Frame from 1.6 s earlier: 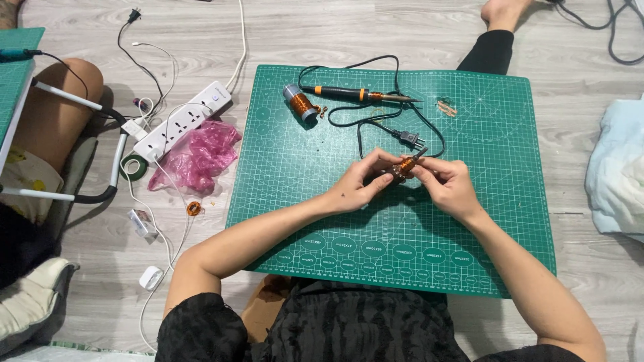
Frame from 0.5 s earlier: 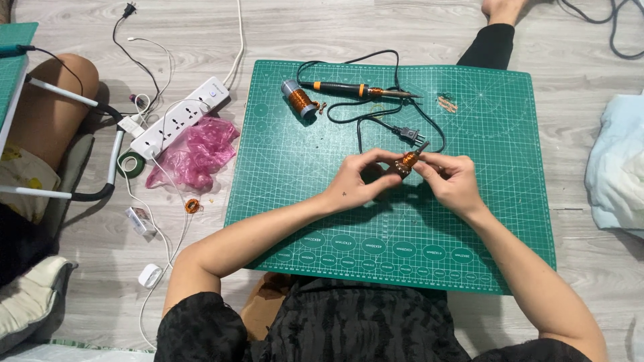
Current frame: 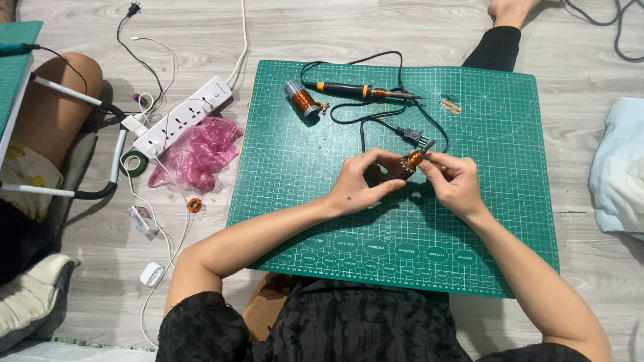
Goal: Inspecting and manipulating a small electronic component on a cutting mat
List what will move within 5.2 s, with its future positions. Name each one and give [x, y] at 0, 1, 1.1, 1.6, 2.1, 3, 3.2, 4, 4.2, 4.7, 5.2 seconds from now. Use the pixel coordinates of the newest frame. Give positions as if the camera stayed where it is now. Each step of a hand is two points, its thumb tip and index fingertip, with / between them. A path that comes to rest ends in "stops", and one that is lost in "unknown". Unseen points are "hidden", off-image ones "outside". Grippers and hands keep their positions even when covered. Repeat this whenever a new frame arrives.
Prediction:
left hand: [405, 183]/[403, 157] [399, 177]/[410, 153] [403, 180]/[407, 152] [406, 185]/[403, 152] [401, 175]/[417, 152] [398, 179]/[410, 160] [398, 183]/[411, 164] [398, 175]/[410, 148] [405, 186]/[412, 152] stops
right hand: [420, 161]/[412, 153] [419, 163]/[412, 154] [419, 162]/[413, 153] [419, 165]/[412, 154] [420, 166]/[408, 152] [417, 170]/[406, 156] [418, 175]/[410, 163] [421, 162]/[413, 153] [420, 165]/[414, 155] [415, 169]/[412, 162] [420, 166]/[416, 157]

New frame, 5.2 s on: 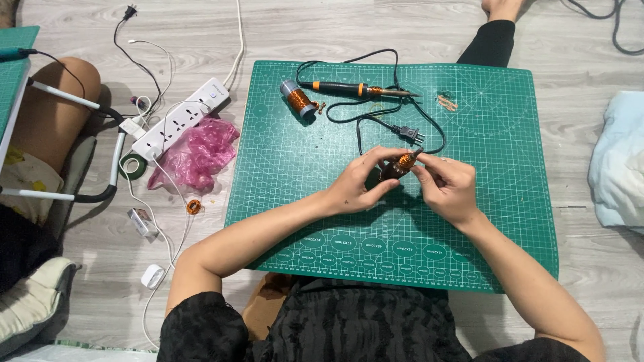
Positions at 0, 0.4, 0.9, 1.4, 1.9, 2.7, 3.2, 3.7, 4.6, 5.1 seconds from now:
left hand: [398, 181]/[407, 150] [403, 185]/[405, 154] [394, 179]/[407, 161] [398, 188]/[406, 166] [391, 179]/[407, 160] [395, 186]/[405, 161] [393, 179]/[406, 158] [392, 179]/[403, 162] [395, 182]/[409, 159] [394, 172]/[404, 152]
right hand: [415, 163]/[410, 155] [411, 168]/[407, 158] [414, 171]/[407, 161] [408, 179]/[404, 166] [413, 172]/[403, 162] [415, 171]/[401, 162] [414, 170]/[406, 161] [409, 171]/[406, 163] [407, 171]/[401, 161] [409, 164]/[405, 157]

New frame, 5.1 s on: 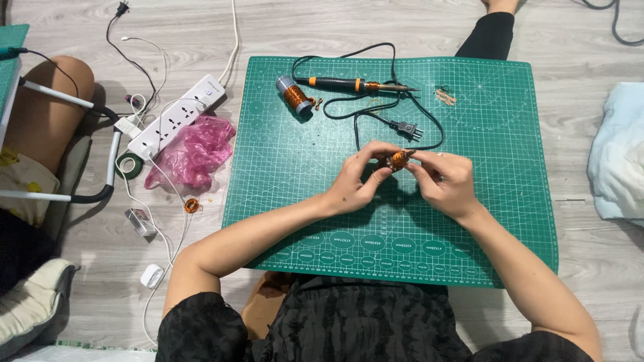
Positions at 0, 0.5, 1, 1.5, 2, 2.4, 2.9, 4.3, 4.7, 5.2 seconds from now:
brown-handled tool with copper coil: [393, 162] [391, 158] [391, 158] [386, 162] [388, 163] [385, 160] [390, 162] [356, 154] [360, 157] [366, 148]
left hand: [393, 169]/[403, 148] [395, 168]/[399, 141] [401, 174]/[400, 143] [379, 149]/[391, 135] [398, 179]/[395, 155] [393, 168]/[394, 146] [394, 172]/[398, 152] [353, 125]/[363, 133] [365, 129]/[370, 142] [373, 142]/[380, 152]
right hand: [408, 161]/[404, 153] [407, 158]/[399, 149] [406, 153]/[401, 151] [405, 151]/[399, 144] [405, 157]/[394, 149] [406, 157]/[397, 154] [406, 158]/[404, 164] [451, 129]/[455, 131] [477, 109]/[492, 110] [407, 160]/[436, 113]

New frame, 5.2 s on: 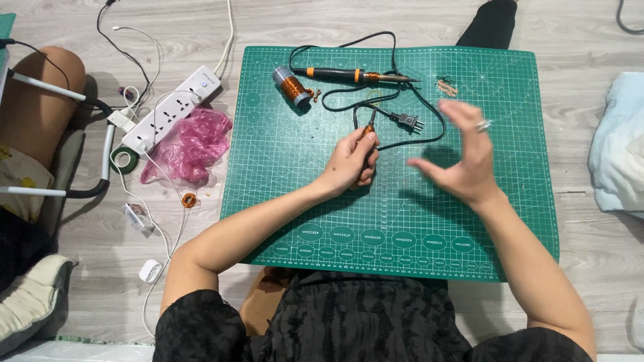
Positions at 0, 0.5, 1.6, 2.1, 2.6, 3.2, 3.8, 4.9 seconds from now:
brown-handled tool with copper coil: [365, 141] [376, 155] [392, 187] [384, 164] [378, 162] [392, 192] [390, 193] [384, 166]
left hand: [372, 135]/[379, 145] [387, 156]/[391, 161] [402, 197]/[401, 181] [389, 162]/[387, 158] [386, 159]/[383, 154] [403, 198]/[400, 187] [403, 201]/[401, 188] [390, 167]/[392, 158]
right hand: [408, 154]/[438, 104] [402, 160]/[396, 156] [408, 169]/[414, 171] [410, 163]/[407, 167] [414, 167]/[398, 169] [407, 171]/[412, 169] [403, 170]/[412, 174] [410, 170]/[397, 170]

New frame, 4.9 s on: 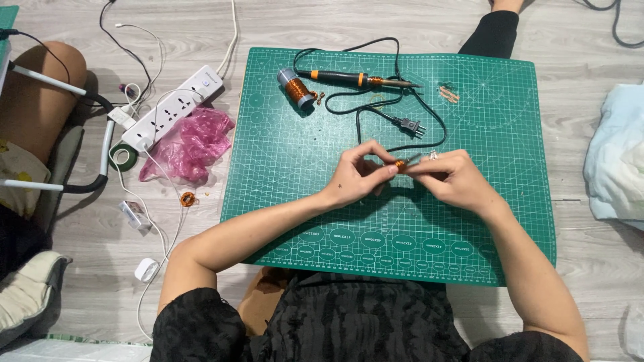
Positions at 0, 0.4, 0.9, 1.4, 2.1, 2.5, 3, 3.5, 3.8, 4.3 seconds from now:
brown-handled tool with copper coil: [388, 169] [394, 182] [396, 192] [395, 189] [382, 164] [390, 188] [395, 195] [395, 193] [392, 181] [377, 155]
left hand: [395, 170]/[396, 162] [403, 184]/[403, 175] [405, 199]/[409, 167] [406, 195]/[405, 186] [389, 161]/[389, 155] [405, 195]/[402, 183] [409, 206]/[405, 192] [409, 201]/[402, 190] [404, 187]/[398, 180] [386, 150]/[380, 149]
right hand: [414, 174]/[401, 174] [412, 177]/[406, 170] [411, 165]/[414, 166] [417, 171]/[426, 173] [411, 172]/[403, 175] [403, 180]/[405, 182] [408, 172]/[424, 172] [409, 179]/[432, 178] [411, 174]/[429, 176] [406, 171]/[398, 175]

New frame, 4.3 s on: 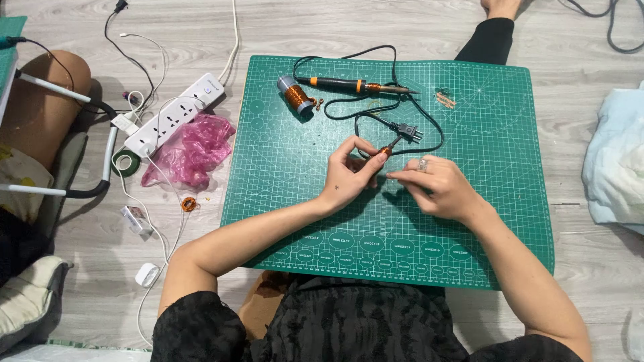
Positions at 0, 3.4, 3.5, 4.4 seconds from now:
brown-handled tool with copper coil: [374, 160] [381, 174] [381, 170] [373, 166]
left hand: [383, 155]/[378, 154] [396, 171]/[384, 169] [394, 170]/[384, 167] [377, 149]/[375, 152]
right hand: [403, 175]/[395, 179] [546, 187]/[534, 190] [492, 161]/[482, 169] [400, 167]/[396, 163]

